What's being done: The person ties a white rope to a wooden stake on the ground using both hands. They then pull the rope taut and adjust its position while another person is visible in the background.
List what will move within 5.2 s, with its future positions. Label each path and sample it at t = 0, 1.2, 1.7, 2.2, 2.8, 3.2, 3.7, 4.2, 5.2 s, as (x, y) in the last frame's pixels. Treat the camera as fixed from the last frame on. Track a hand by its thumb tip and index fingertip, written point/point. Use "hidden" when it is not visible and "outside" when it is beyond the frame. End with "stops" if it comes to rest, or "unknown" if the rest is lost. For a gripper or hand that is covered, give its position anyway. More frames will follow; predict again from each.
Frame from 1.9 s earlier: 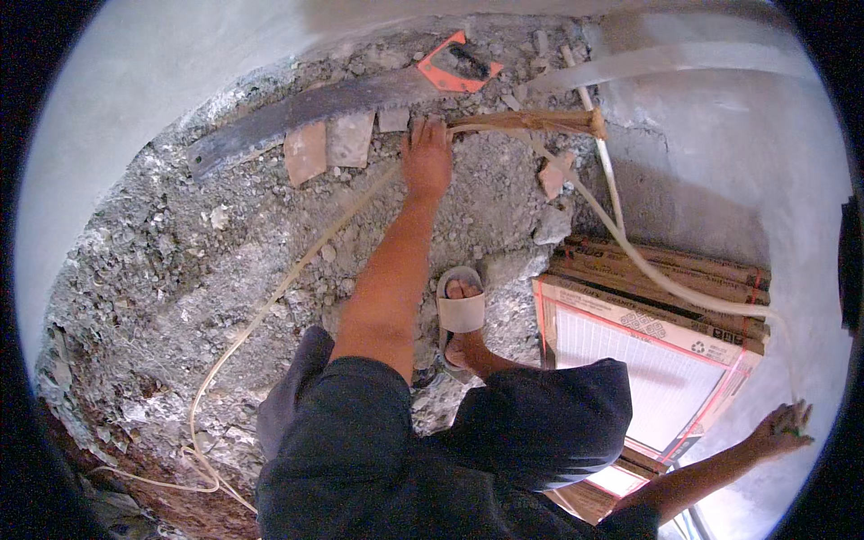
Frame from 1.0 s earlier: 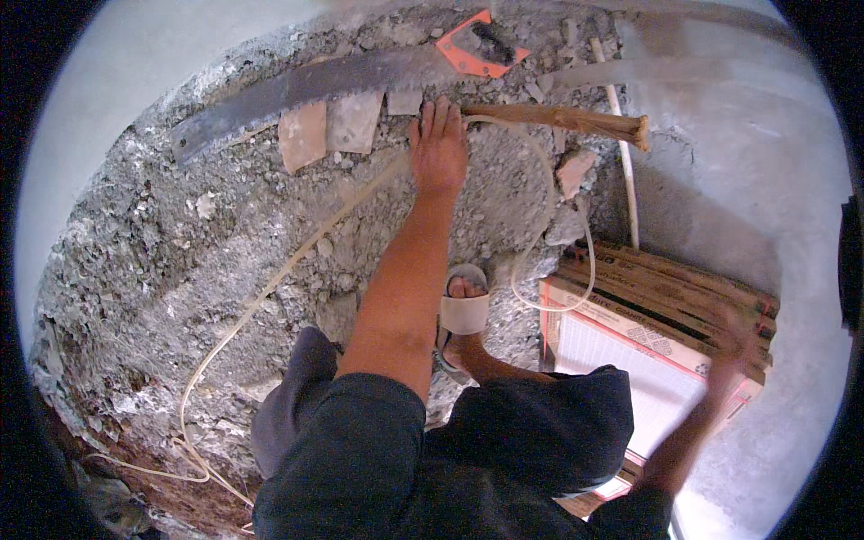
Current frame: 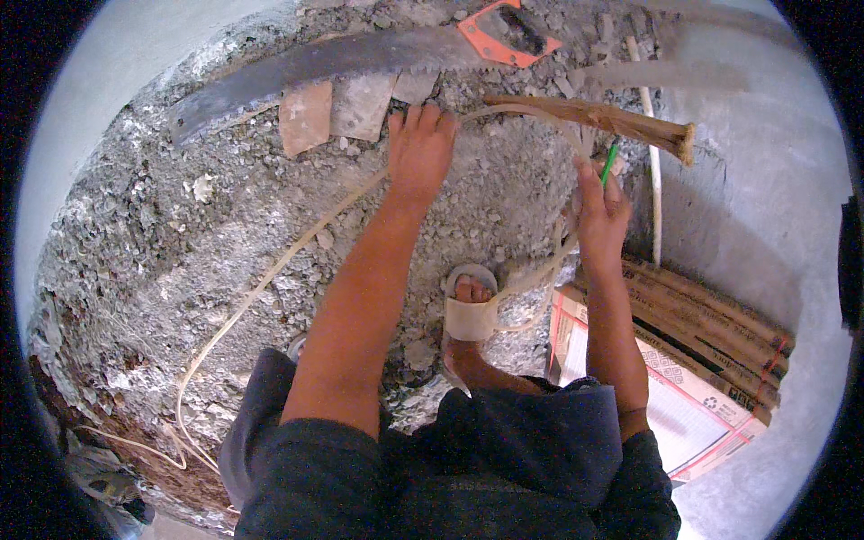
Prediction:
long translucent hose: (320, 224) (330, 221) (330, 222) (330, 222) (331, 222) (317, 267) (311, 273) (305, 265) (340, 224)
green pencil: (609, 165) (615, 175) (620, 175) (623, 172) (626, 176) hidden hidden hidden (632, 174)
left hand: (451, 130)/(447, 123) (461, 125)/(459, 119) (459, 128)/(462, 120) (458, 128)/(462, 119) (459, 131)/(464, 118) (494, 128)/(491, 123) (492, 121)/(491, 112) (478, 136)/(479, 121) (466, 133)/(468, 121)
right hand: (585, 169)/(577, 164) (593, 179)/(582, 170) (594, 177)/(585, 172) (598, 179)/(587, 172) (599, 178)/(589, 170) (630, 184)/(628, 158) (632, 192)/(631, 172) (621, 184)/(615, 176) (605, 178)/(596, 165)

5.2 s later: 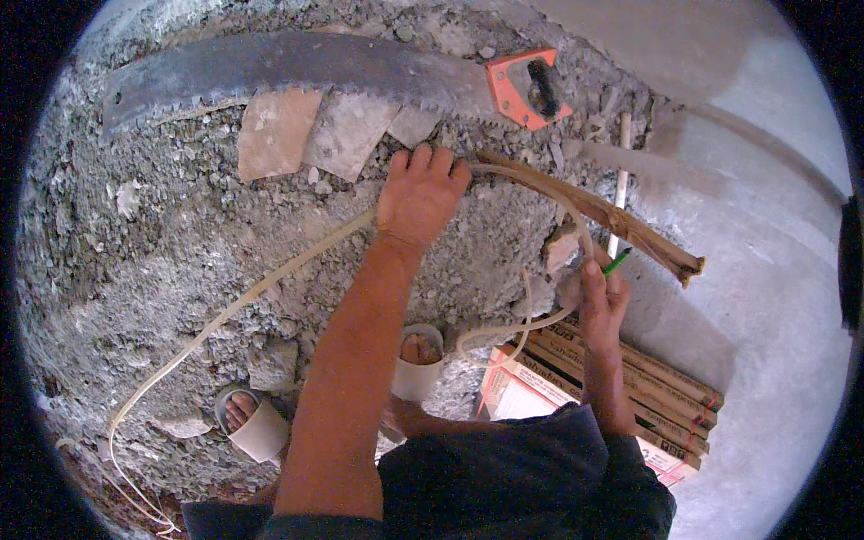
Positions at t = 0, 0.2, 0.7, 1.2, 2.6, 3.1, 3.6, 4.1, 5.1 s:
green pencil: (613, 265) (613, 264) (614, 267) (615, 272) (616, 275) (615, 272) (630, 280) (694, 324) (678, 332)
left hand: (449, 185)/(453, 172) (449, 184)/(454, 171) (460, 182)/(462, 172) (477, 185)/(489, 162) (491, 183)/(511, 154) (501, 183)/(512, 152) (506, 183)/(509, 154) stops
right hand: (587, 265)/(577, 247) (589, 265)/(578, 248) (590, 266)/(581, 253) (592, 268)/(585, 254) (592, 272)/(588, 257) (593, 268)/(590, 254) (607, 280)/(602, 265) (667, 325)/(671, 302) (660, 330)/(658, 320)

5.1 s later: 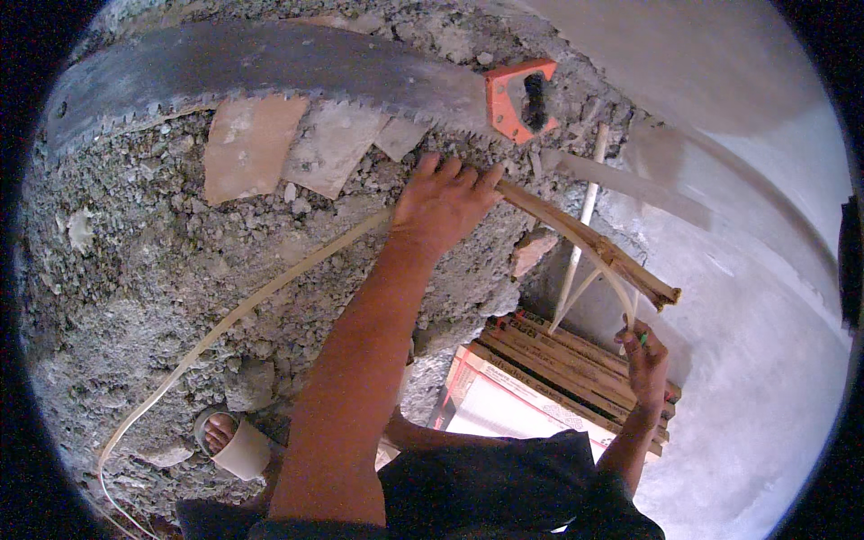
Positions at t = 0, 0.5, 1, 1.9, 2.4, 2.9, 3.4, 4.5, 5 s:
green pencil: (643, 339) (611, 324) (592, 322) (633, 258) (582, 157) (566, 153) (562, 154) stops
right hand: (626, 337)/(624, 327) (591, 323)/(587, 316) (573, 323)/(568, 313) (668, 266)/(626, 204) (539, 187)/(544, 167) (539, 177)/(545, 175) (536, 185)/(544, 178) stops

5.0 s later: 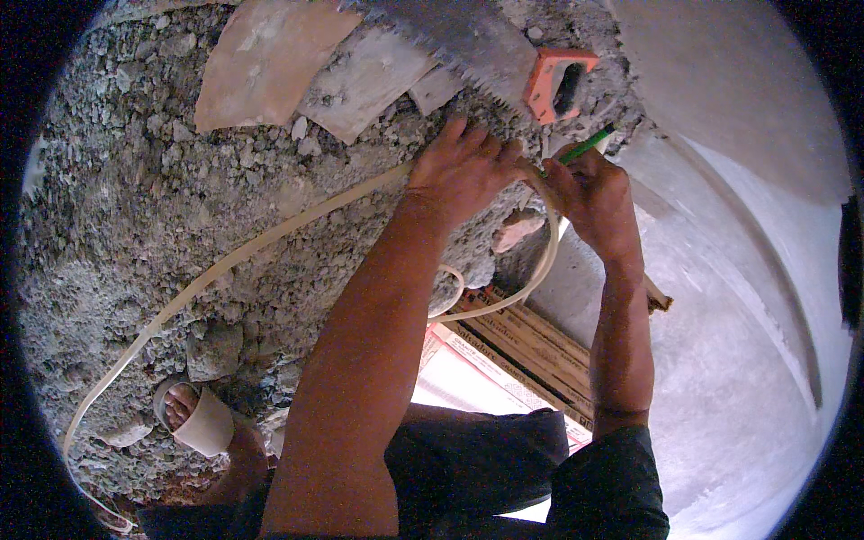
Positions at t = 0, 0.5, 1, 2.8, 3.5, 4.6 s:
long translucent hose: (248, 250) (245, 251) (242, 250) (248, 250) (222, 226) (132, 250)
green pencil: (581, 148) (578, 151) (577, 154) (533, 318) (576, 267) (734, 503)
left hand: (511, 173)/(509, 144) (511, 176)/(511, 142) (507, 167)/(509, 143) (511, 180)/(506, 144) (504, 174)/(505, 139) (388, 443)/(390, 419)
right hand: (553, 168)/(562, 166) (551, 171)/(560, 169) (556, 167)/(560, 164) (514, 320)/(511, 317) (550, 280)/(530, 276) (665, 508)/(636, 413)

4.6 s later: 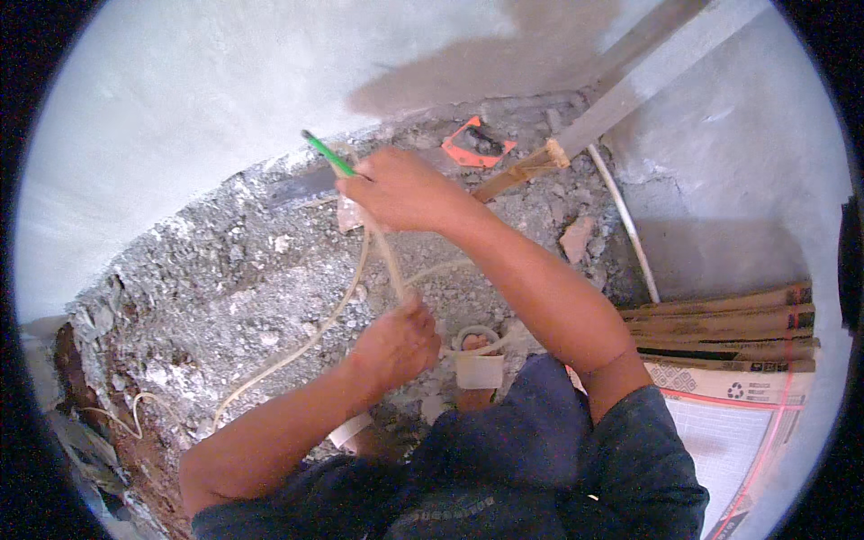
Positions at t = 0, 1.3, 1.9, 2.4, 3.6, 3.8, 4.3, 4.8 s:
long translucent hose: (331, 321) (222, 415) (220, 416) (217, 424) (225, 474) stops
green pencil: (332, 158) (252, 342) (305, 289) (285, 285) (296, 288) (302, 284) (331, 280) (341, 269)
thin white string: hidden hidden hidden hidden hidden hidden (208, 346) (220, 318)
left hand: (421, 352)/(426, 336) (124, 291)/(140, 285) unknown
right hand: (349, 180)/(378, 185) (264, 336)/(244, 323) (307, 306)/(316, 300) (293, 303)/(304, 296) (306, 304)/(311, 296) (312, 302)/(317, 295) (342, 297)/(347, 292) (356, 291)/(362, 288)

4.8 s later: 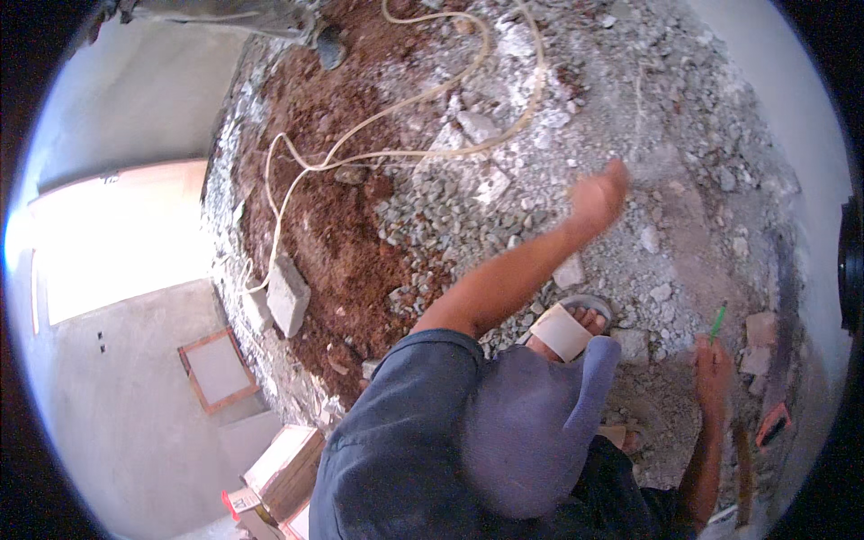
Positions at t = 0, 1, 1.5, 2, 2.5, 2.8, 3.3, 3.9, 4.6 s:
green pencil: (717, 325) (807, 319) (789, 353) hidden hidden hidden hidden hidden hidden
thin white string: (640, 142) (514, 250) (471, 355) outside hidden hidden hidden hidden hidden
left hand: (618, 193)/(618, 181) (595, 309)/(608, 292) (402, 333)/(387, 334) outside outside unknown
right hand: (699, 348)/(697, 345) (784, 344)/(793, 325) (776, 390)/(773, 380) unknown

